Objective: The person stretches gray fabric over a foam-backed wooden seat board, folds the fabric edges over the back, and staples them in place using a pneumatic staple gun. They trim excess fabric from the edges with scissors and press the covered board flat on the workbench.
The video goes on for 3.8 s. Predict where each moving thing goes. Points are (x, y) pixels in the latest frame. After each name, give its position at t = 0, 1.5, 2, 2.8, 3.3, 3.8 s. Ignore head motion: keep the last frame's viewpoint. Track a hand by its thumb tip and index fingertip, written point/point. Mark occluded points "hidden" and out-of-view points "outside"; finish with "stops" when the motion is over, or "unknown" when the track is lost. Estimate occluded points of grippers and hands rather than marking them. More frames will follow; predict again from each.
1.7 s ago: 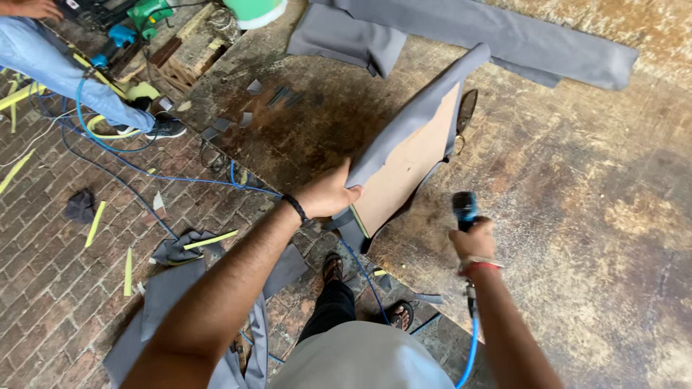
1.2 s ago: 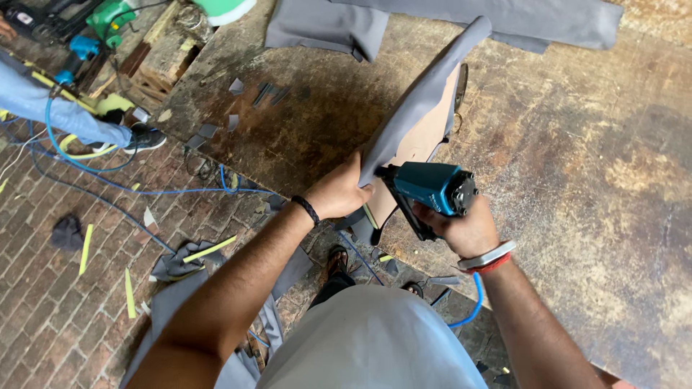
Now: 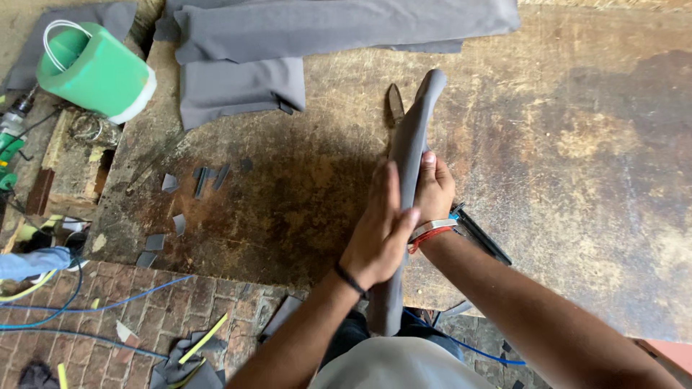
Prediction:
seat board covered in gray fabric: (405, 200) (363, 187) (364, 186) (365, 193) (359, 182) (364, 180)
blue pneumatic staple gun: (476, 232) (476, 232) (448, 221) (448, 171) (436, 218) (410, 241)
left hand: (412, 205)/(387, 160) (363, 164)/(352, 113) (355, 165)/(349, 107) (353, 178)/(351, 109) (364, 169)/(349, 103) (358, 172)/(343, 112)
right hand: (433, 155)/(414, 159) (379, 127)/(364, 143) (431, 236)/(446, 207) (418, 178)/(418, 169) (422, 221)/(412, 206) (399, 251)/(403, 238)

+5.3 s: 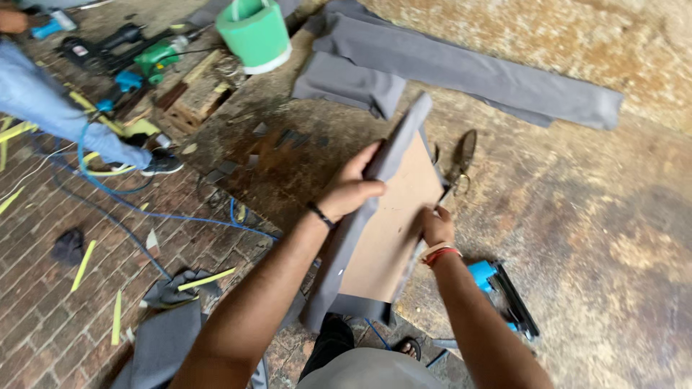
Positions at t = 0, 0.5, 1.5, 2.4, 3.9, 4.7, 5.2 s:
seat board covered in gray fabric: (384, 221) (435, 244) (400, 230) (395, 222) (404, 216) (347, 215) (352, 253)
blue pneumatic staple gun: (503, 294) (503, 294) (503, 294) (494, 195) (457, 275) (498, 291) (474, 270)
left hand: (381, 190)/(386, 147) (443, 197)/(444, 171) (416, 204)/(418, 151) (407, 196)/(424, 140) (394, 255)/(391, 183) (305, 200)/(304, 175) (307, 236)/(296, 218)
right hand: (428, 193)/(423, 205) (482, 190)/(468, 194) (445, 257)/(449, 264) (468, 199)/(469, 201) (423, 269)/(435, 267) (476, 298)/(490, 280) (449, 195)/(458, 183)

